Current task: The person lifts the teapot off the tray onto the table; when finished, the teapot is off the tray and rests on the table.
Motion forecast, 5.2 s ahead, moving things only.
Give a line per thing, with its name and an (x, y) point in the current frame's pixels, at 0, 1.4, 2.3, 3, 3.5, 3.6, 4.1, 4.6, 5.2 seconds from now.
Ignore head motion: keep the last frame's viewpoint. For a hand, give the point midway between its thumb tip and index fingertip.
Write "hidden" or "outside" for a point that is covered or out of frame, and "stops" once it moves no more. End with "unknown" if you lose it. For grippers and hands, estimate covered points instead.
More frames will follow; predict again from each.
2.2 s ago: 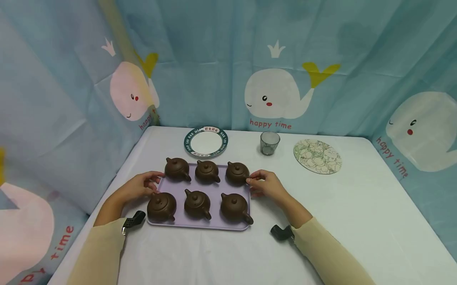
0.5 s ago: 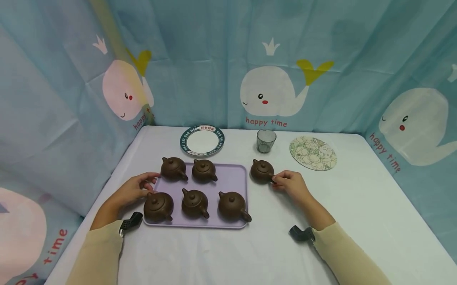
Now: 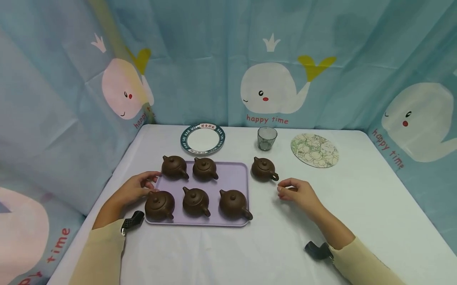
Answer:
brown clay teapot: (233, 204) (233, 205) (286, 169) (298, 168) stops
right hand: (274, 189) (241, 222) (297, 184) (308, 178) (309, 179) (309, 177) (288, 173) (237, 202) (201, 218)

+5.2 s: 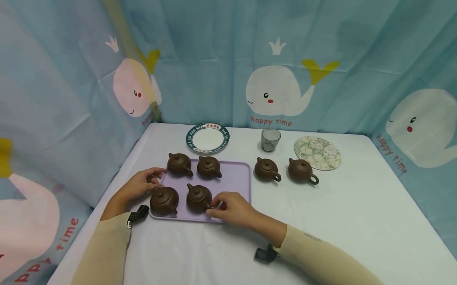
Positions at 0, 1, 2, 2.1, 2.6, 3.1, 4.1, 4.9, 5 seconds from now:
brown clay teapot: (199, 199) (205, 196) (270, 171) (280, 170) (314, 166) (334, 172) (338, 176) stops
right hand: (204, 214) (214, 205) (282, 181) (291, 181) (328, 175) (349, 182) (353, 184) (328, 171) (317, 171)

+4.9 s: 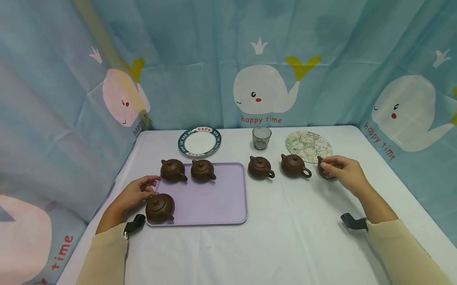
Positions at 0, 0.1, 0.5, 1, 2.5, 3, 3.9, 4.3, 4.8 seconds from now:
brown clay teapot: (202, 171) (202, 171) (202, 171) (202, 171) (204, 172) (213, 178) (251, 191) (262, 197) (262, 201)
right hand: (319, 164) (309, 165) (251, 172) (218, 173) (210, 177) (221, 182) (264, 198) (275, 204) (275, 208)

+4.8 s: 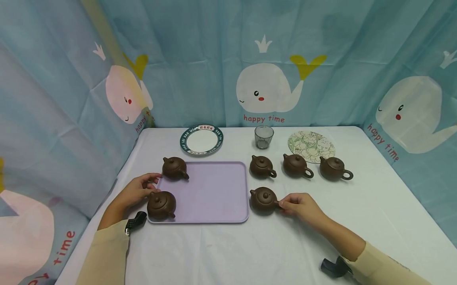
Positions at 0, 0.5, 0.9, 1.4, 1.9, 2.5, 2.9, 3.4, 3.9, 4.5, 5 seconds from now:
brown clay teapot: (161, 205) (161, 205) (161, 205) (161, 205) (161, 205) (161, 205) (162, 205) (170, 204) (186, 193) (205, 187) (224, 183)
right hand: (277, 208) (277, 202) (252, 196) (193, 210) (166, 215) (163, 214) (168, 210) (178, 208) (194, 197) (215, 191) (234, 188)

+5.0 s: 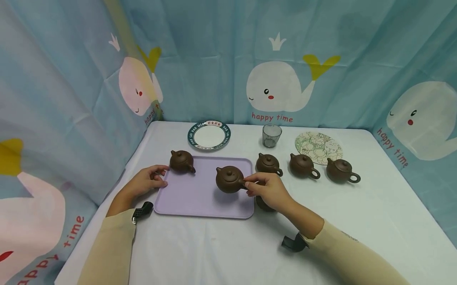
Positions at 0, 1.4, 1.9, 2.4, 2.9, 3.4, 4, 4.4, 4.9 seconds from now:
brown clay teapot: (230, 179) (288, 176) (299, 186) (305, 193) stops
right hand: (240, 184) (301, 184) (314, 194) (319, 199) (321, 201) (319, 189) (277, 173) (241, 172) (207, 173)

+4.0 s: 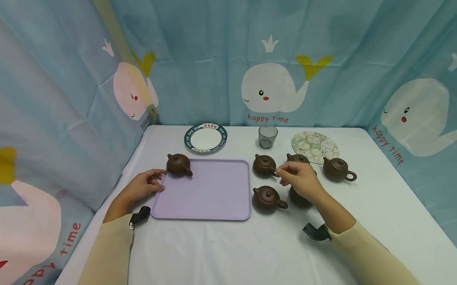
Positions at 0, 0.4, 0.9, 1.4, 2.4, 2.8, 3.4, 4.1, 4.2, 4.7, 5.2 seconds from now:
brown clay teapot: (178, 165) (178, 165) (178, 165) (178, 165) (178, 165) (178, 165) (183, 167) (193, 162) (195, 161) (212, 159) (232, 164)
right hand: (273, 174) (238, 173) (203, 176) (186, 169) (180, 174) (181, 172) (188, 173) (201, 168) (203, 167) (221, 165) (243, 169)

